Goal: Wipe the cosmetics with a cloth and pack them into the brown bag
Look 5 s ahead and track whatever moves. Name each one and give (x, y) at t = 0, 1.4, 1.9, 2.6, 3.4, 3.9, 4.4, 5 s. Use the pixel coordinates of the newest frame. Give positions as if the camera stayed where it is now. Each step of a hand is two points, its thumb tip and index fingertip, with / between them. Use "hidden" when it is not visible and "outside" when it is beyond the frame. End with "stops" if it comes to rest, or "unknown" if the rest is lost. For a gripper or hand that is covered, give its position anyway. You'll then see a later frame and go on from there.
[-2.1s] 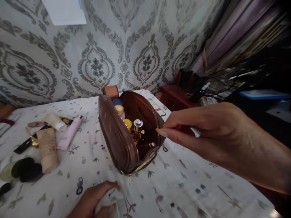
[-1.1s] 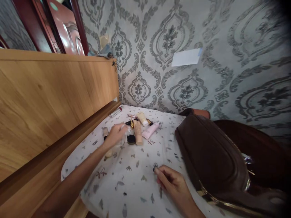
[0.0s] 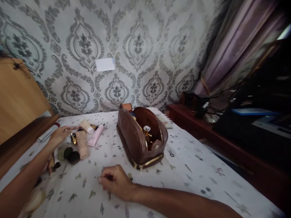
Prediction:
white wiping cloth: (65, 142) hidden (44, 184) (105, 173) (91, 173) (96, 174) (93, 173) (88, 173)
black tube with silver cap: hidden (63, 136) (80, 168) (78, 178) (101, 170) stops
left hand: (72, 128)/(72, 130) (60, 138)/(56, 140) (62, 181)/(63, 177) (106, 176)/(108, 163) (96, 178)/(97, 168) (99, 176)/(102, 164) (97, 176)/(98, 167) (94, 175)/(92, 173)
right hand: (99, 179)/(104, 187) (93, 179)/(104, 187) (102, 159)/(100, 157) (105, 170)/(110, 173) (106, 169)/(108, 168) (105, 171)/(110, 172) (106, 173)/(108, 171) (109, 168)/(112, 167)

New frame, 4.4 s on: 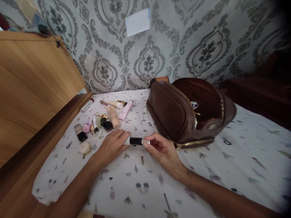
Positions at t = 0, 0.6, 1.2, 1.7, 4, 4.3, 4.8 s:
white wiping cloth: (127, 141) (123, 140) (140, 147) (116, 135) (194, 86) (197, 90) (190, 93)
black tube with silver cap: (135, 141) (135, 140) (143, 146) (139, 135) (203, 86) hidden hidden
left hand: (131, 144)/(131, 138) (128, 143)/(126, 141) (142, 150)/(142, 135) (121, 136)/(119, 133) (208, 78)/(201, 82) (207, 84)/(202, 86) (200, 87)/(194, 88)
right hand: (142, 143)/(143, 142) (147, 139)/(148, 140) (145, 144)/(146, 145) (153, 135)/(154, 138) (147, 151)/(147, 153) (146, 151)/(147, 153) (144, 152)/(146, 155)

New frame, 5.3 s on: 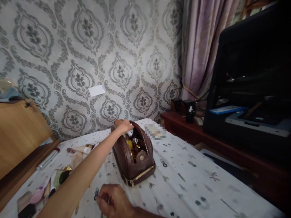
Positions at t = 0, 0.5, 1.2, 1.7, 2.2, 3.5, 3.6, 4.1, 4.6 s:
white wiping cloth: (130, 132) (130, 132) (112, 121) (65, 182) hidden (30, 212) outside (81, 192) (81, 182)
slim pale yellow tube with metallic cap: (44, 191) (44, 191) (44, 191) (44, 191) (44, 191) (55, 180) (69, 181) (99, 172) (91, 186)
left hand: (134, 126)/(131, 128) (135, 127)/(132, 128) (114, 113)/(115, 116) (73, 173)/(69, 185) (20, 195)/(26, 194) (42, 196)/(47, 190) (54, 200)/(60, 191) (87, 185)/(88, 176) (84, 172)/(86, 168)
right hand: (99, 202)/(100, 205) (98, 203)/(101, 207) (98, 199)/(101, 206) (90, 199)/(98, 210) (85, 188)/(93, 197) (86, 193)/(92, 204) (86, 195)/(88, 197) (92, 183)/(94, 188) (87, 195)/(93, 202)

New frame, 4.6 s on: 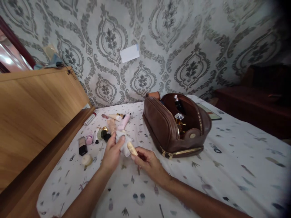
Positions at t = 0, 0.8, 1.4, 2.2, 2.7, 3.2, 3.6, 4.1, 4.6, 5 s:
white wiping cloth: (123, 143) (119, 140) (128, 150) (128, 150) (123, 149) (129, 157) (126, 155) (120, 159) (119, 133) (155, 95)
slim pale yellow tube with metallic cap: (131, 148) (130, 139) (126, 135) (124, 138) (122, 139) (135, 134) (145, 141) (147, 139) (142, 119) (177, 101)
left hand: (126, 136)/(125, 133) (116, 131)/(119, 130) (127, 139)/(130, 139) (126, 138)/(127, 139) (119, 134)/(124, 137) (132, 145)/(136, 144) (130, 141)/(131, 142) (130, 146)/(131, 145) (127, 121)/(124, 117) (166, 92)/(164, 92)
right hand: (130, 155)/(134, 160) (135, 151)/(135, 150) (130, 154)/(132, 154) (133, 154)/(136, 155) (132, 152)/(135, 162) (136, 145)/(141, 155) (138, 144)/(136, 144) (141, 141)/(139, 140) (137, 152)/(134, 146) (132, 161)/(131, 151)

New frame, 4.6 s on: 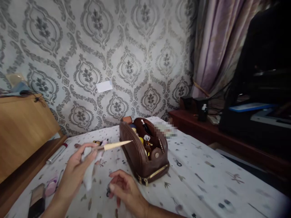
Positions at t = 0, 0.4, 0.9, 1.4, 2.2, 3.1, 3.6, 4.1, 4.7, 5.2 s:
white wiping cloth: (89, 167) (122, 124) (143, 122) (145, 125) (144, 125) (107, 139) hidden hidden (104, 197) (111, 178)
slim pale yellow tube with metallic cap: (115, 145) (138, 127) (149, 130) (150, 133) (149, 132) stops
slim white tube with black cap: (60, 180) (60, 180) (60, 180) (60, 180) (60, 180) (60, 180) (60, 180) (56, 182) (115, 172) (105, 178)
left hand: (98, 151)/(96, 146) (128, 122)/(129, 121) (144, 122)/(146, 120) (147, 127)/(149, 124) (145, 126)/(148, 124) (109, 137)/(109, 143) (59, 172)/(54, 176) (52, 193)/(51, 193) (110, 190)/(108, 190) (110, 175)/(112, 176)
right hand: (110, 186)/(109, 178) (104, 201)/(105, 187) (105, 204)/(103, 189) (104, 206)/(103, 191) (105, 204)/(104, 193) (106, 191)/(105, 192) (105, 188)/(104, 191) (103, 191)/(103, 193) (107, 183)/(106, 187) (102, 195)/(109, 206)

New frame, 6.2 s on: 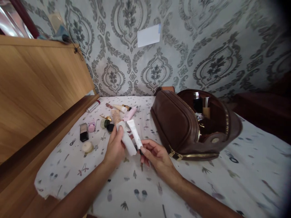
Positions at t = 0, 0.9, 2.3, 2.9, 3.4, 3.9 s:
white wiping cloth: (126, 139) (132, 150) (133, 152) (138, 155) (131, 153) (132, 132)
slim white tube with black cap: (135, 134) (135, 140) (132, 135) (145, 130) (152, 140) (157, 115)
left hand: (123, 124)/(125, 121) (131, 129)/(130, 129) (131, 130)/(134, 132) (143, 142)/(141, 141) (141, 142)/(139, 144) (142, 118)/(133, 112)
right hand: (140, 147)/(138, 146) (139, 152)/(139, 152) (137, 154)/(137, 160) (143, 144)/(144, 144) (155, 139)/(148, 138) (151, 142)/(144, 143)

